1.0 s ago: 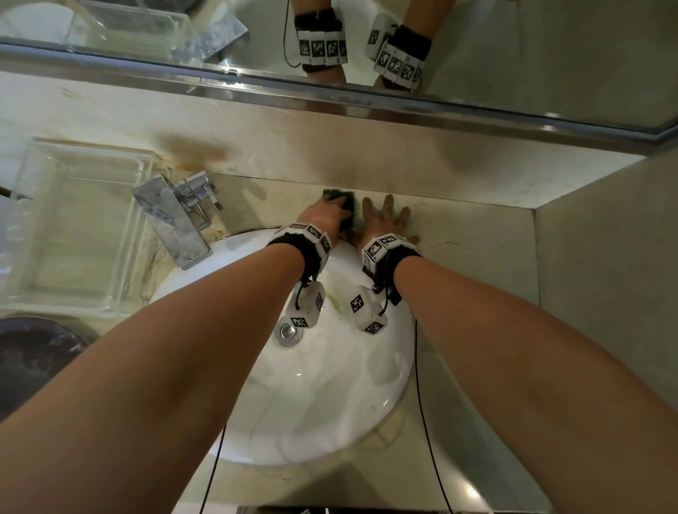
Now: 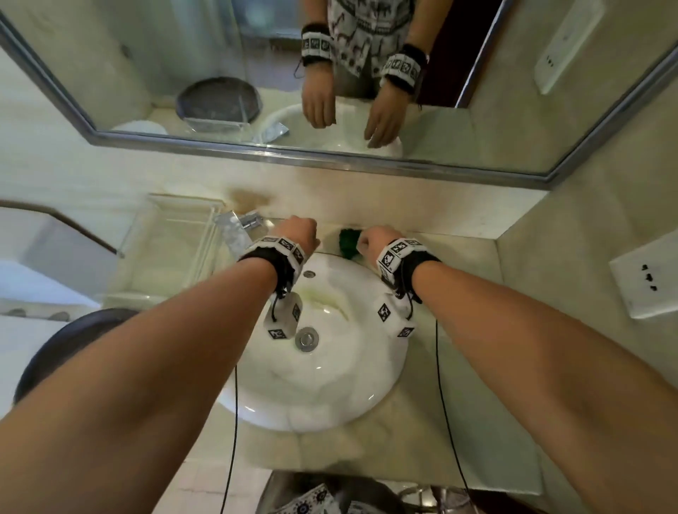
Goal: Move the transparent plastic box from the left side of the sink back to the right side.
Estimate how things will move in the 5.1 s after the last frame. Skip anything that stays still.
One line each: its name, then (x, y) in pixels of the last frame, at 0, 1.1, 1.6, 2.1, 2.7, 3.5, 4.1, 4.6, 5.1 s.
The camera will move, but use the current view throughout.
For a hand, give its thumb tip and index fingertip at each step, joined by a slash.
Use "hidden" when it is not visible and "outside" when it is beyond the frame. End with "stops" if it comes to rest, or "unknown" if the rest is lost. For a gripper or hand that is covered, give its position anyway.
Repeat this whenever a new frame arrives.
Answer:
transparent plastic box: (167, 250) (167, 250) (164, 248) (163, 249) (102, 235) (297, 238) (402, 212) (438, 247) (452, 263)
left hand: (313, 239)/(304, 235) (106, 285)/(80, 267) (135, 277)/(115, 267) (106, 241)/(114, 259) (16, 219)/(49, 250) (256, 259)/(254, 277) (363, 215)/(348, 223) (413, 236)/(376, 249) (430, 253)/(390, 248)
right hand: (363, 244)/(361, 253) (175, 268)/(180, 264) (190, 257)/(196, 276) (181, 243)/(190, 268) (115, 239)/(137, 251) (320, 274)/(315, 281) (484, 242)/(458, 263) (505, 292)/(474, 298) (506, 289)/(493, 291)

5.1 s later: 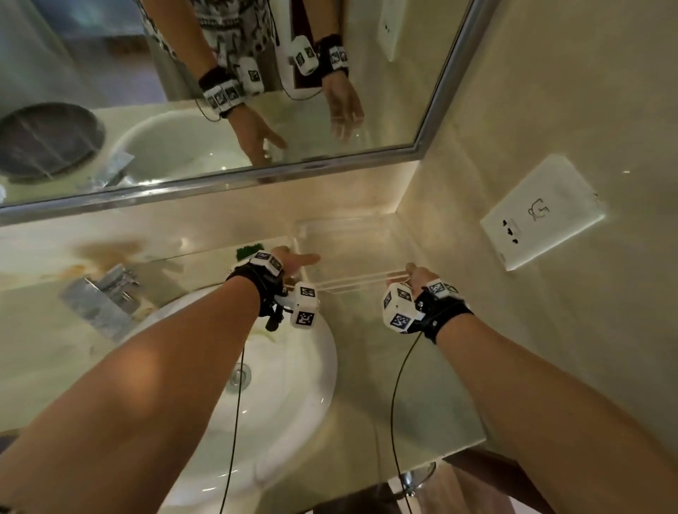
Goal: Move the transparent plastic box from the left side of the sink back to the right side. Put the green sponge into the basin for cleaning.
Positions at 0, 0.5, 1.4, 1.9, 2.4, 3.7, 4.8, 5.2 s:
green sponge: (249, 253) (249, 253) (249, 253) (249, 253) (249, 253) (196, 275) outside outside
left hand: (326, 255)/(292, 257) (339, 258)/(305, 252) (336, 272)/(304, 253) (299, 273)/(288, 251) (242, 279)/(228, 270) (171, 269)/(182, 262) outside outside
right hand: (408, 266)/(400, 270) (409, 258)/(410, 266) (405, 263)/(401, 270) (350, 256)/(352, 251) (269, 260)/(265, 259) (195, 266)/(192, 269) outside outside

